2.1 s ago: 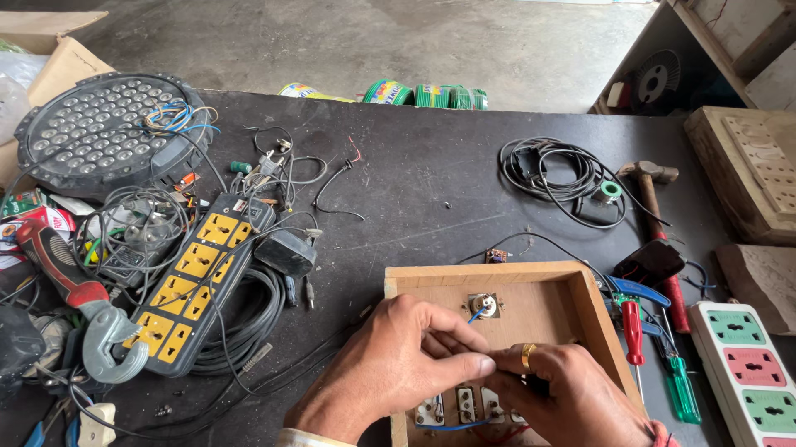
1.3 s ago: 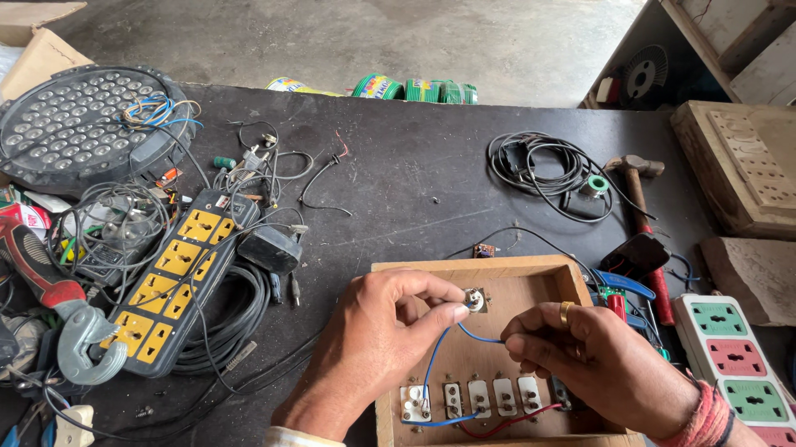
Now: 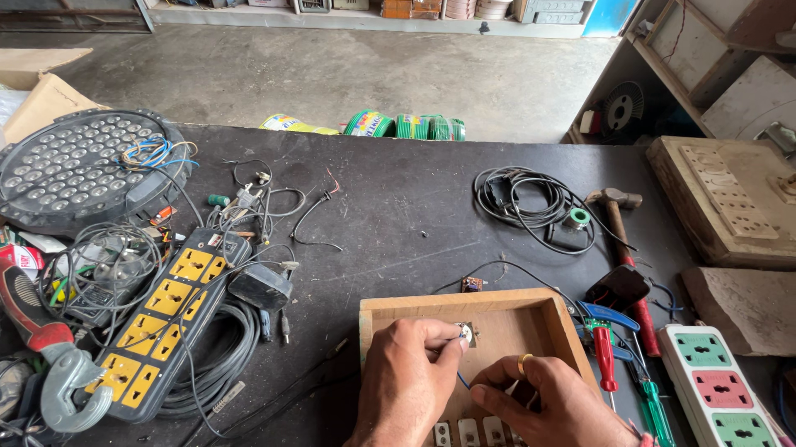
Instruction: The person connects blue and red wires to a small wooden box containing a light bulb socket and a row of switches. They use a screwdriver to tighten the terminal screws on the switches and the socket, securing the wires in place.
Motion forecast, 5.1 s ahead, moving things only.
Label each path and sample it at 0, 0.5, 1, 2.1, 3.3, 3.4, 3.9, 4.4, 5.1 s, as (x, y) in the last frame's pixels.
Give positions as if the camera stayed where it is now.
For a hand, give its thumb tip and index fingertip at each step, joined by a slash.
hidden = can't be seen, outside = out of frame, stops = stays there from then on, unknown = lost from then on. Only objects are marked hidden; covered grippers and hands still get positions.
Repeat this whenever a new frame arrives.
short blue wire: (463, 380) (473, 379) (466, 369) hidden hidden hidden hidden (331, 392) (332, 388)
longer blue wire: hidden hidden hidden hidden (540, 351) (547, 346) (557, 345) (547, 347) (491, 358)
left hand: (461, 344)/(460, 336) (468, 337)/(465, 324) (467, 322)/(459, 320) (461, 325)/(453, 320) (380, 298)/(377, 286) (373, 300)/(365, 292) (343, 344)/(339, 341) (334, 358)/(332, 346) (440, 333)/(431, 331)
right hand: (479, 399)/(485, 392) (507, 363)/(496, 354) (776, 339)/(790, 342) (773, 364)/(792, 375) (554, 359)/(548, 360) (561, 354)/(553, 357) (568, 353)/(560, 355) (562, 352)/(552, 349) (507, 373)/(504, 374)

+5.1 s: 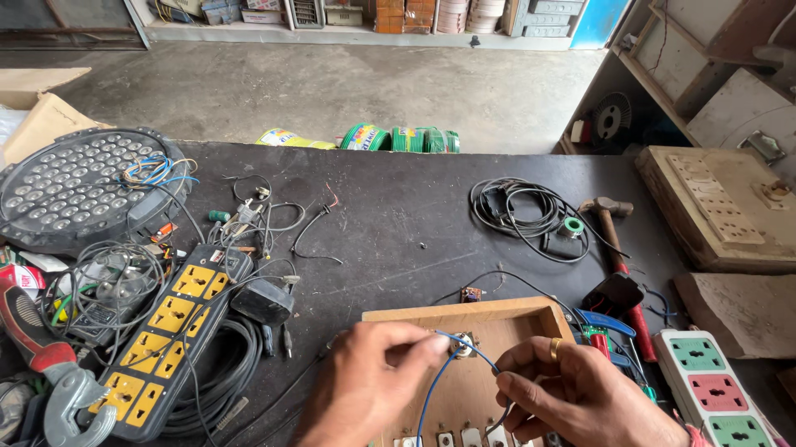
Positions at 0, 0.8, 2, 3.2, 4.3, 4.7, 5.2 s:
longer blue wire: (490, 363) (492, 354) (461, 369) (450, 404) stops
left hand: (439, 340)/(430, 338) (453, 319)/(450, 324) (463, 365)/(456, 368) (457, 431)/(455, 429) stops
right hand: (506, 377)/(503, 378) (505, 392)/(491, 376) (515, 390)/(515, 391) (519, 441)/(513, 430) (525, 443)/(509, 426) outside/(508, 437) outside/(508, 436)

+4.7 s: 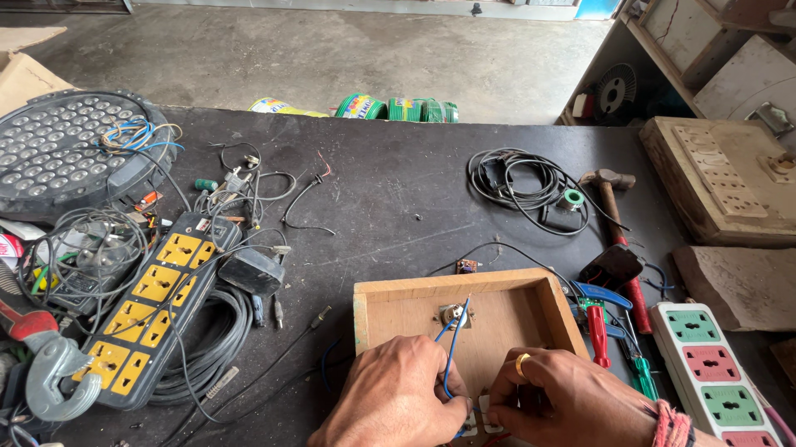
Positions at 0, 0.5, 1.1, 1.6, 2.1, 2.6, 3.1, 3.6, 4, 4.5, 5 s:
longer blue wire: (446, 372) (446, 375) (448, 376) (450, 381) (452, 385) (458, 386) (458, 386) (459, 388) (458, 386) (457, 381) (459, 379)
red-handled screwdriver: (599, 343) (599, 343) (599, 343) (599, 343) (599, 343) (599, 343) (599, 343) (599, 343) (599, 343) (599, 343) (639, 276)
left hand: (451, 403)/(449, 401) (454, 404)/(451, 403) (453, 404)/(449, 403) (455, 411)/(451, 409) (461, 411)/(451, 414) (467, 425)/(455, 422) (468, 426)/(461, 424) (469, 406)/(454, 418) (469, 402)/(455, 412) stops
right hand: (498, 419)/(500, 409) (504, 423)/(501, 408) (507, 411)/(501, 400) (513, 421)/(504, 409) (511, 429)/(509, 413) (509, 432)/(510, 413) (515, 428)/(514, 414) (574, 356)/(577, 339) (584, 375)/(595, 366) (601, 343)/(606, 320) (633, 298)/(643, 256)

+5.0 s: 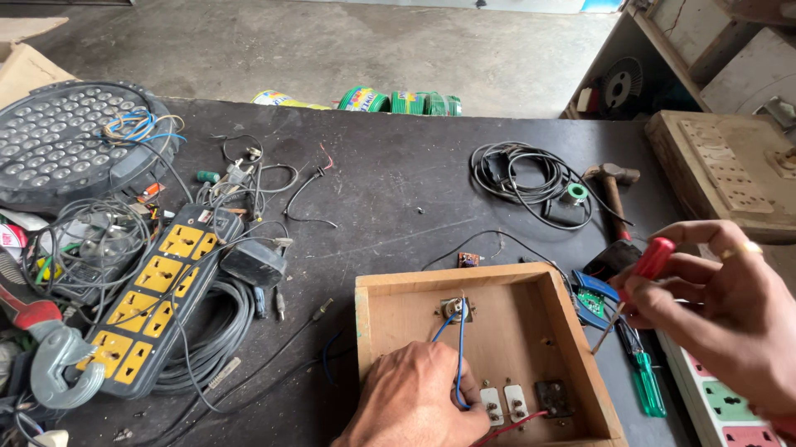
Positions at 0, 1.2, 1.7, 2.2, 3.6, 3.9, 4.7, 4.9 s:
red-handled screwdriver: (644, 272) (546, 402) (542, 405) (535, 408) (541, 408) (615, 383) (540, 419) (543, 418)
left hand: (469, 404)/(461, 409) (466, 390)/(441, 400) (466, 391)/(442, 399) (468, 387)/(444, 386) (468, 385)/(443, 393) (471, 396)/(450, 403) stops
right hand: (634, 296)/(644, 253) (544, 406)/(551, 356) (550, 422)/(551, 370) (582, 407)/(564, 366) (577, 435)/(558, 393) (603, 388)/(601, 349) (509, 417)/(525, 401) (508, 420)/(516, 419)

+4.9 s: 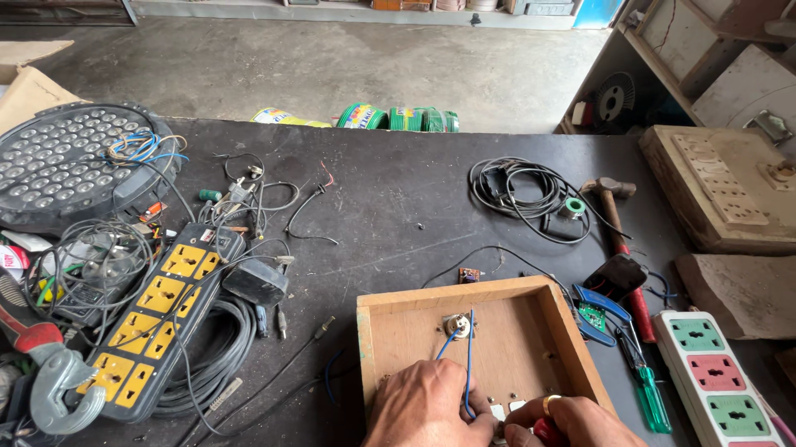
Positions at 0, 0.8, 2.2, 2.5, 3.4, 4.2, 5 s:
longer blue wire: (468, 387) (462, 385) (448, 385) (449, 393) stops
red-handled screwdriver: (546, 431) (540, 427) (523, 426) (521, 425) (546, 323) (538, 321) (545, 327)
left hand: (476, 411)/(456, 412) (473, 414)/(460, 410) (449, 351)/(444, 324) (438, 344)/(443, 330) (463, 335)/(458, 323) (468, 346)/(471, 330) (466, 350)/(470, 338)
right hand: (511, 433)/(519, 432) (516, 437)/(506, 415) (499, 433)/(504, 422) (497, 427)/(500, 412) (504, 322)/(496, 288) (502, 308)/(508, 333) (495, 326)/(503, 335)

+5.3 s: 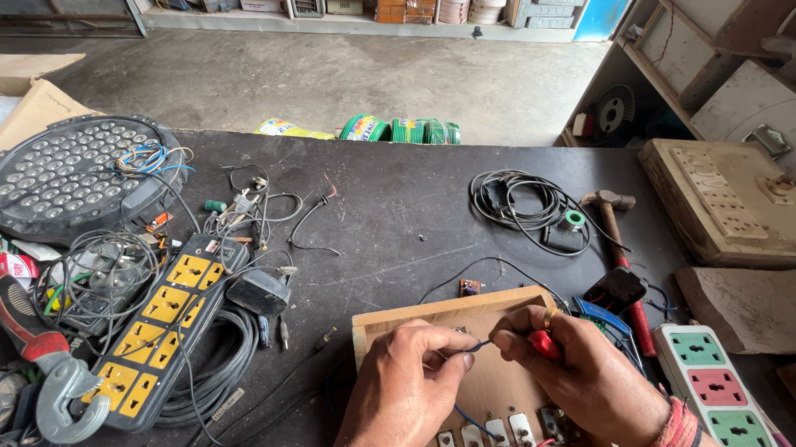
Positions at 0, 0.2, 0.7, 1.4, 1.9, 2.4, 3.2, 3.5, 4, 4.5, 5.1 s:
longer blue wire: (454, 402) (454, 403) (454, 408) (453, 410) (450, 411) (443, 408) (440, 411) (440, 412) (443, 410) stops
red-handled screwdriver: (542, 343) (560, 330) (541, 340) (552, 335) (533, 342) (551, 337) (551, 336) (551, 337) (548, 337) (534, 299) (501, 295)
left hand: (467, 358)/(471, 344) (467, 356)/(467, 340) (467, 361)/(472, 348) (463, 360)/(464, 348) (459, 361)/(458, 342) (430, 355)/(430, 350) (432, 357)/(433, 335) (433, 356)/(434, 335) (437, 351)/(435, 334) (430, 358)/(435, 337) (433, 352)/(436, 330)
right hand: (505, 346)/(501, 342) (521, 334)/(504, 326) (496, 339)/(500, 349) (502, 326)/(509, 351) (495, 343)/(494, 339) (504, 334)/(514, 320) (502, 336)/(514, 322) (502, 337)/(513, 322) (501, 339)/(511, 324) (543, 304)/(540, 275) (507, 301)/(506, 266)

